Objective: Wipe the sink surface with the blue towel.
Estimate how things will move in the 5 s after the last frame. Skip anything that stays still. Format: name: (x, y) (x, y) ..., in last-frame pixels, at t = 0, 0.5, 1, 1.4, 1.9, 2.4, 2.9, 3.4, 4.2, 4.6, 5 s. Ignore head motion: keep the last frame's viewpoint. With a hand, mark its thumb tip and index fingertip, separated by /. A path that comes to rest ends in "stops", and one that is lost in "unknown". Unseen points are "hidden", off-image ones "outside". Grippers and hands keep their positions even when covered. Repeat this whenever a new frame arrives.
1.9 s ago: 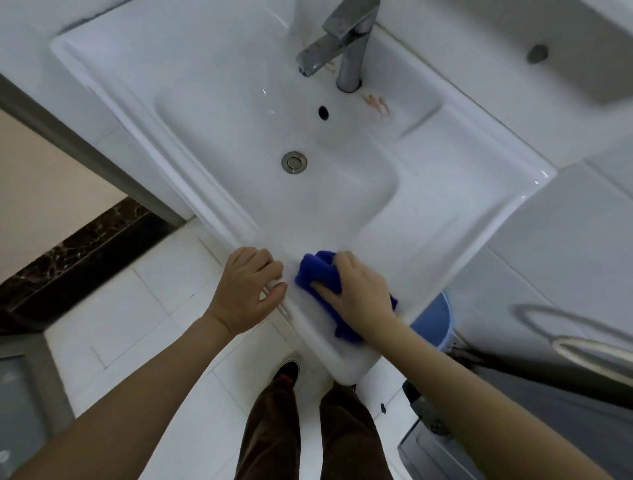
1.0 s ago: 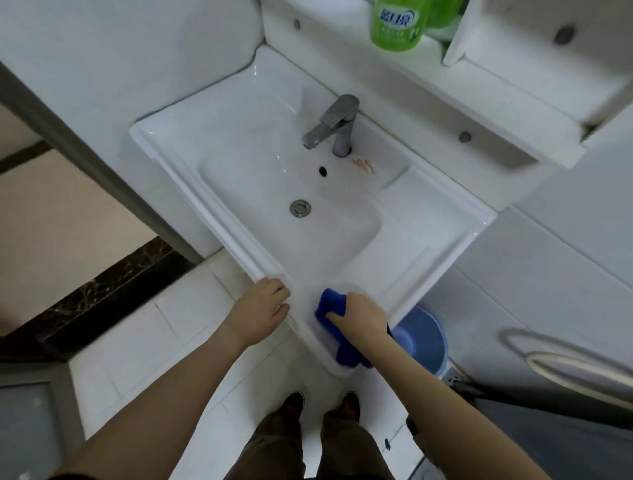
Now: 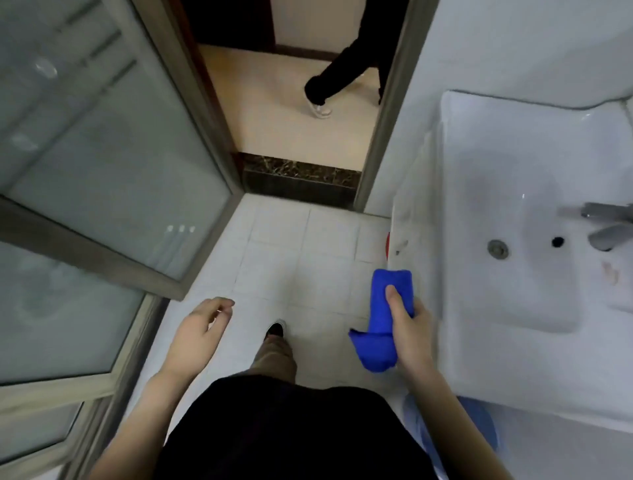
blue towel: (384, 320) (344, 230) (394, 148) (433, 145) (474, 135) (523, 197) (496, 193) (515, 173) (580, 186) stops
left hand: (228, 310)/(237, 309) (216, 189)/(225, 188) (311, 113)/(315, 116) (396, 74)/(394, 90) (491, 98)/(494, 110) (529, 151)/(542, 154) stops
right hand: (388, 287)/(386, 306) (354, 205)/(350, 220) (409, 127)/(404, 137) (457, 130)/(442, 148) (502, 136)/(483, 141) (546, 202)/(531, 204) (511, 194)/(506, 206) (537, 173)/(522, 178) (600, 188)/(587, 197) (601, 187)/(589, 194) (600, 181)/(589, 190)

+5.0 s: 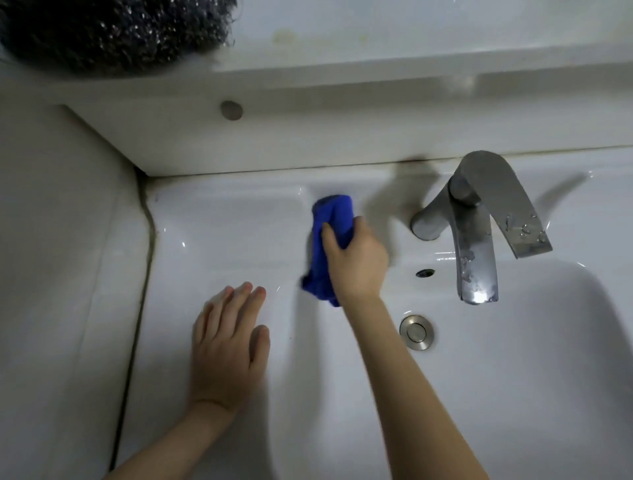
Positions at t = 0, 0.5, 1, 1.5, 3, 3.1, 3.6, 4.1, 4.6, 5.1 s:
blue towel: (328, 247) (330, 256) (367, 259) (400, 249) (554, 282) (545, 251) (539, 230) (535, 232) (522, 226) (507, 233)
left hand: (258, 327)/(255, 293) (257, 327)/(257, 292) (257, 326)/(257, 290) (257, 326)/(258, 290) (385, 262)/(380, 230) (379, 263)/(375, 233) stops
right hand: (328, 224)/(341, 235) (328, 234)/(342, 251) (368, 241)/(383, 257) (405, 233)/(417, 249) (559, 251)/(581, 282) (553, 223)/(562, 246) (542, 219)/(556, 226) (538, 216)/(547, 226) (529, 212)/(533, 224) (509, 218)/(513, 225)

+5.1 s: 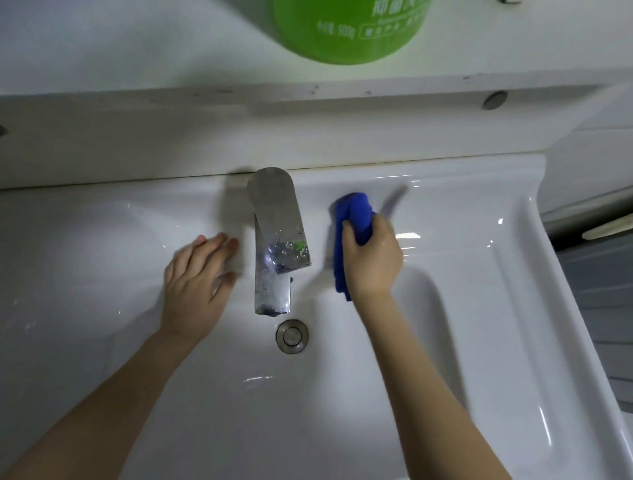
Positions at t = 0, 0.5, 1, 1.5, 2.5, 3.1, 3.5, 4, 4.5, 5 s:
blue towel: (351, 240) (349, 239) (346, 235) (402, 259) (348, 242) (324, 262) (321, 256) (327, 252) (376, 346) (374, 402)
left hand: (229, 270)/(229, 243) (228, 270)/(229, 242) (230, 271)/(229, 244) (228, 272)/(227, 246) (229, 272)/(228, 242) (227, 271)/(228, 241) (228, 271)/(229, 242) (229, 273)/(230, 243) (213, 268)/(220, 254) (292, 254)/(298, 274)
right hand: (350, 226)/(358, 232) (347, 228)/(361, 230) (344, 221)/(355, 225) (404, 243)/(414, 250) (350, 223)/(357, 231) (316, 244)/(328, 245) (313, 239)/(323, 241) (325, 235)/(334, 238) (379, 308)/(389, 334) (377, 354)/(383, 386)

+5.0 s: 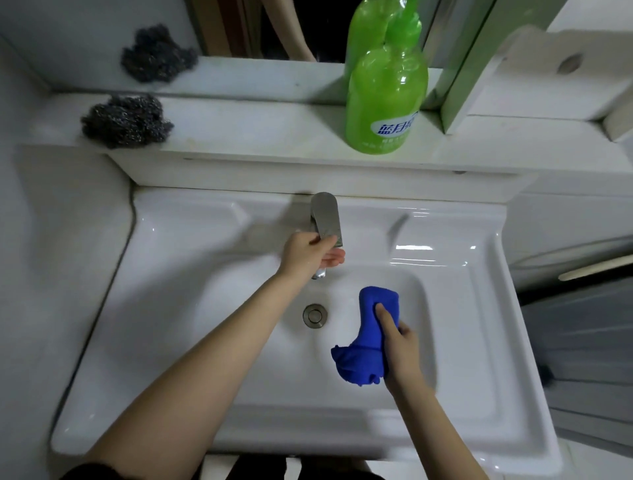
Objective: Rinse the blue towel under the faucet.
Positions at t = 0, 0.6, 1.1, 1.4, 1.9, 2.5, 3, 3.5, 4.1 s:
blue towel: (368, 336) (344, 319) (292, 304) (309, 303) (307, 322) (306, 321) (308, 327) (299, 331) (309, 326)
left hand: (332, 239)/(334, 250) (286, 229)/(298, 239) (299, 277)/(309, 290) (298, 284)/(307, 287) (289, 284)/(310, 297) (307, 295)/(311, 308) (303, 297)/(312, 305) (298, 294)/(308, 305) (309, 302)/(312, 309)
right hand: (373, 307)/(375, 330) (349, 291)/(344, 306) (303, 279)/(304, 295) (333, 276)/(335, 287) (317, 299)/(315, 319) (307, 289)/(315, 308) (315, 289)/(320, 305) (296, 311)/(306, 335) (306, 286)/(309, 299)

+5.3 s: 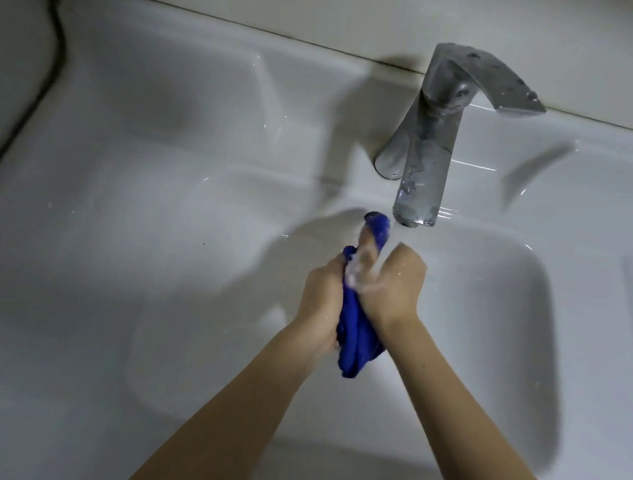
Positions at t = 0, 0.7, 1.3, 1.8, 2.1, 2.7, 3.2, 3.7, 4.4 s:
blue towel: (356, 302) (343, 302) (352, 301) (348, 317) (360, 308) (370, 307) (359, 299) (373, 302) (466, 401)
chrome faucet lever handle: (493, 76) (493, 76) (493, 76) (493, 76) (493, 76) (493, 76) (479, 67) (481, 93) (481, 93)
left hand: (359, 263)/(371, 282) (345, 265)/(355, 283) (343, 245)/(361, 260) (352, 256)/(360, 277) (353, 255)/(367, 271) (363, 252)/(372, 268) (358, 240)/(363, 258) (366, 230)/(379, 247) (355, 361)/(503, 263)
right hand: (368, 229)/(378, 271) (339, 258)/(351, 296) (375, 254)/(382, 299) (355, 284)/(364, 340) (384, 254)/(394, 295) (412, 276)/(419, 312) (488, 131)/(492, 66) (416, 277)/(390, 268) (455, 449)/(379, 372)

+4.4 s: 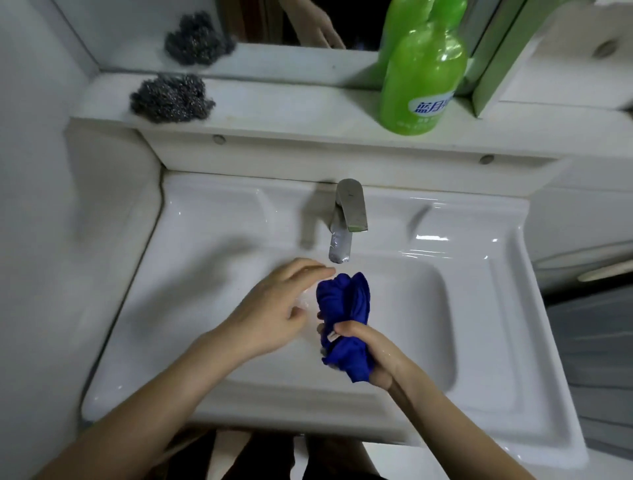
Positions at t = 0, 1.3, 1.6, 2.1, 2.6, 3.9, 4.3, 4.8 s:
blue towel: (345, 325) (331, 312) (343, 322) (334, 344) (334, 296) (319, 300) (317, 304) (300, 299)
left hand: (298, 309)/(337, 273) (343, 337)/(332, 322) (375, 333)/(355, 335) (361, 364)/(344, 359) (309, 307)/(317, 250) (321, 300)/(322, 296) (267, 286)/(268, 296) (210, 257)/(219, 270)
right hand: (333, 333)/(319, 324) (354, 303)/(352, 280) (355, 287)/(355, 283) (344, 318)/(345, 310) (343, 322)/(355, 302) (336, 295)/(323, 298) (375, 294)/(359, 300) (391, 289)/(383, 282)

